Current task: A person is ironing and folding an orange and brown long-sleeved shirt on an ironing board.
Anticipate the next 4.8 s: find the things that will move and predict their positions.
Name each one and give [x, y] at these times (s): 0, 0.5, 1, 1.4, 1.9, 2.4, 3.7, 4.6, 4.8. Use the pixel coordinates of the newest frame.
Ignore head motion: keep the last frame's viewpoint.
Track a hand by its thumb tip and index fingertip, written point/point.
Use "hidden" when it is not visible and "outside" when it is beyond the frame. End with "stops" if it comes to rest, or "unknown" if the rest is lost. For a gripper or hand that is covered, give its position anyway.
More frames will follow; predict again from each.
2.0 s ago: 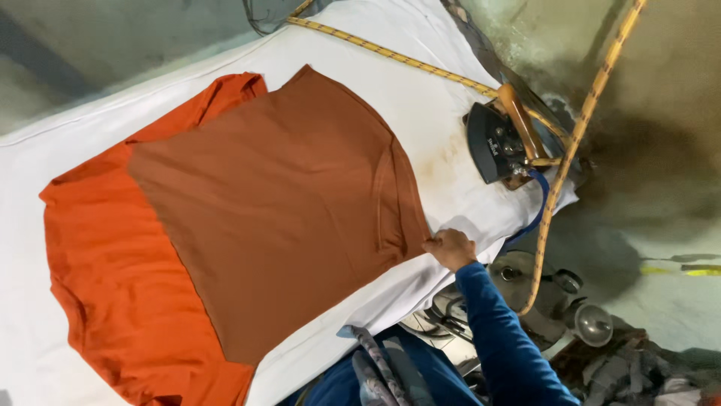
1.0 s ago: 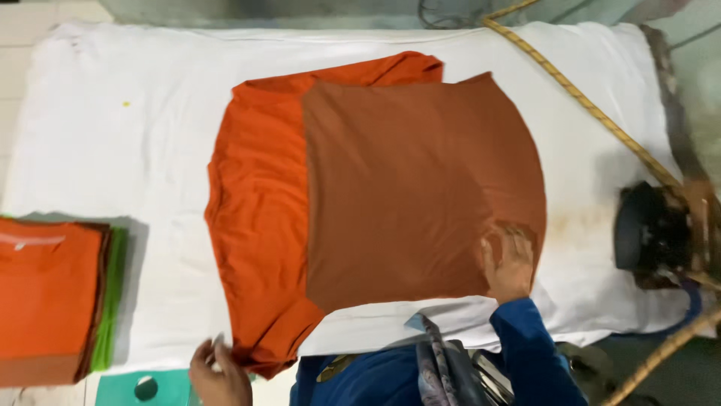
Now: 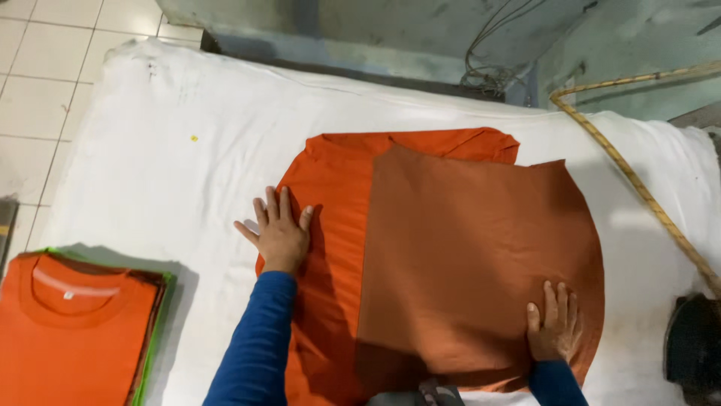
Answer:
orange and brown long-sleeved shirt: [428, 265] [411, 247] [406, 232] [423, 225] [429, 219] [418, 211] [436, 217] [433, 241] [453, 245]
left hand: [311, 212]/[284, 195] [318, 168]/[302, 164] [307, 152]/[301, 147] [305, 141]/[292, 147] [359, 137]/[330, 131] [329, 127]/[312, 127] [400, 242]/[421, 234] [542, 394]/[564, 365] outside/[573, 377]
right hand: [532, 313]/[550, 291] [471, 157]/[476, 131] [485, 93]/[476, 61] [586, 194]/[577, 188] [554, 190]/[563, 178] [563, 171]/[568, 160] [557, 258]/[574, 236] [570, 400]/outside [576, 398]/[579, 403]

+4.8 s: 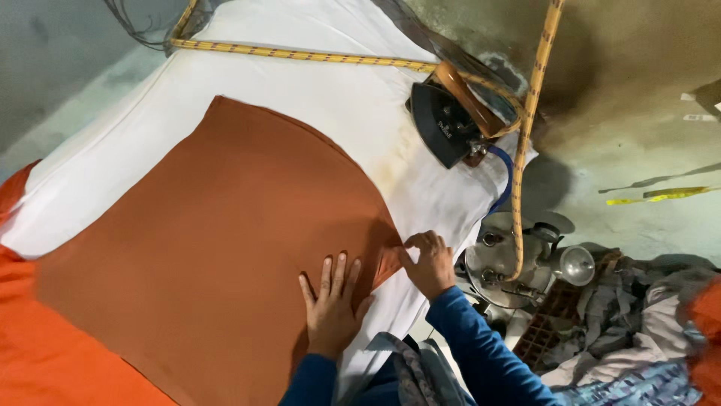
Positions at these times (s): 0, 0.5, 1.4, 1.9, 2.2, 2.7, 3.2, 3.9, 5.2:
orange and brown long-sleeved shirt: [175, 282] [177, 284] [181, 296] [204, 307] [216, 299] [207, 312] [197, 310] [188, 324] [163, 292]
left hand: [374, 302]/[359, 266] [388, 309]/[369, 283] [414, 311]/[401, 271] [297, 315]/[269, 292] outside outside outside outside [152, 307]/[97, 299]
right hand: [399, 256]/[407, 253] [404, 251]/[404, 251] [356, 274]/[348, 269] [315, 218]/[310, 187] [317, 216]/[315, 184] [239, 278]/[227, 265] outside [176, 298]/[160, 281] [236, 160]/[221, 128]

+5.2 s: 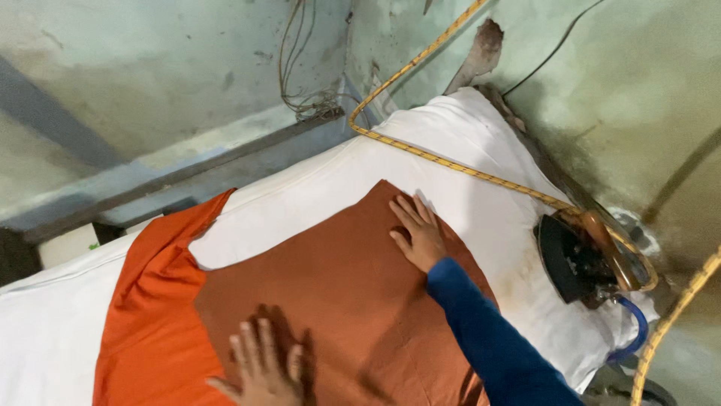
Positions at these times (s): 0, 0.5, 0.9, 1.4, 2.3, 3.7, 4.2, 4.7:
orange and brown long-sleeved shirt: [287, 333] [301, 325] [301, 325] [301, 325] [301, 325] [306, 383] [307, 400] outside
black iron with wooden handle: [580, 257] [573, 257] [566, 256] [404, 265] [279, 279] [479, 246] [282, 360] outside
left hand: [299, 350]/[262, 326] [395, 367]/[373, 332] [435, 385]/[424, 344] [381, 338]/[359, 309] [184, 354]/[151, 343] outside outside outside
right hand: [393, 238]/[392, 210] [589, 261]/[614, 233] [575, 263]/[597, 229] [421, 273]/[423, 262] [276, 284]/[289, 282] [497, 260]/[494, 246] [282, 381]/[284, 373] outside

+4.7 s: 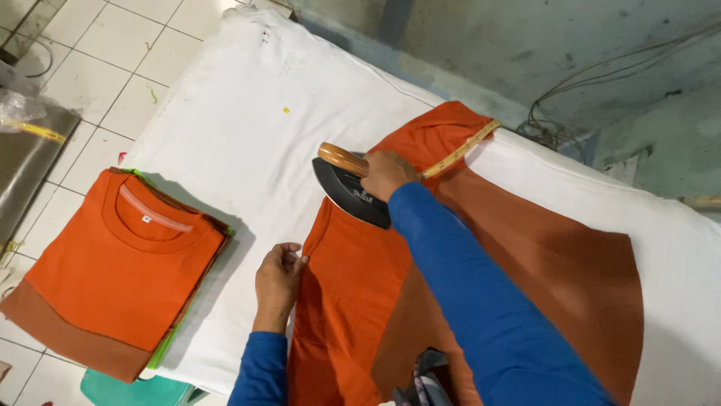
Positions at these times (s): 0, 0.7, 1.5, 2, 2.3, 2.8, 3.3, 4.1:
orange and brown long-sleeved shirt: [439, 304] [446, 294] [444, 274] [469, 296] [484, 284] [432, 270] [409, 249] [394, 224]
black iron with wooden handle: [357, 184] [362, 237] [412, 320] [315, 303] [460, 329] outside [586, 378] outside
left hand: [309, 266]/[300, 258] [310, 266]/[301, 258] [309, 316]/[294, 324] [291, 387]/[282, 392] unknown
right hand: [369, 185]/[372, 187] [374, 239]/[380, 237] [413, 336]/[428, 330] [319, 323]/[323, 317] [464, 351]/[466, 339] outside [589, 396]/[590, 391] outside

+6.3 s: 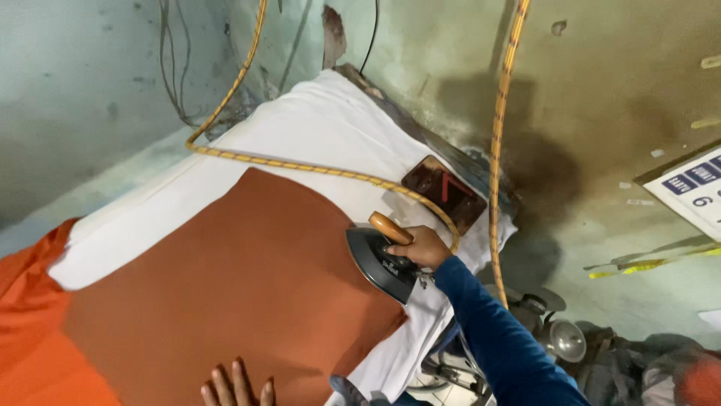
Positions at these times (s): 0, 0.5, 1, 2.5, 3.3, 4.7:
orange and brown long-sleeved shirt: [186, 327] [186, 327] [186, 327] [224, 316] [228, 316] [256, 266]
black iron with wooden handle: [385, 257] [436, 187] [437, 192] [442, 188] stops
left hand: [273, 387]/[269, 392] [74, 241]/[89, 231] [291, 320]/[261, 296] [28, 323]/[56, 314] outside outside
right hand: [390, 256]/[395, 244] [433, 183]/[446, 182] [458, 169]/[463, 168] [377, 279]/[372, 275] [333, 274]/[338, 244] outside

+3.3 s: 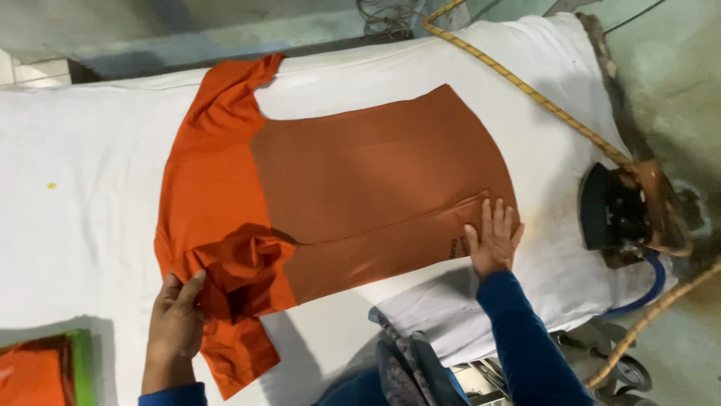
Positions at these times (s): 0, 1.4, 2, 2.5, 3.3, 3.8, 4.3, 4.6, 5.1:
orange and brown long-sleeved shirt: [321, 209] [348, 188] [339, 204] [328, 199] [343, 194] [340, 192] [331, 188] stops
left hand: [201, 282]/[174, 304] [184, 332]/[181, 331] [219, 310]/[191, 291] [355, 269]/[337, 236] [274, 320]/[266, 312] [222, 290]/[230, 279] [204, 275]/[197, 266] [191, 275]/[182, 269] [156, 318]/[179, 289]
right hand: [467, 231]/[485, 206] [204, 215]/[213, 205] [371, 223]/[363, 216] [452, 227]/[451, 211] [363, 271]/[354, 269] [251, 298]/[251, 278] [259, 277]/[238, 281] [249, 292]/[242, 283] [234, 312]/[239, 303]

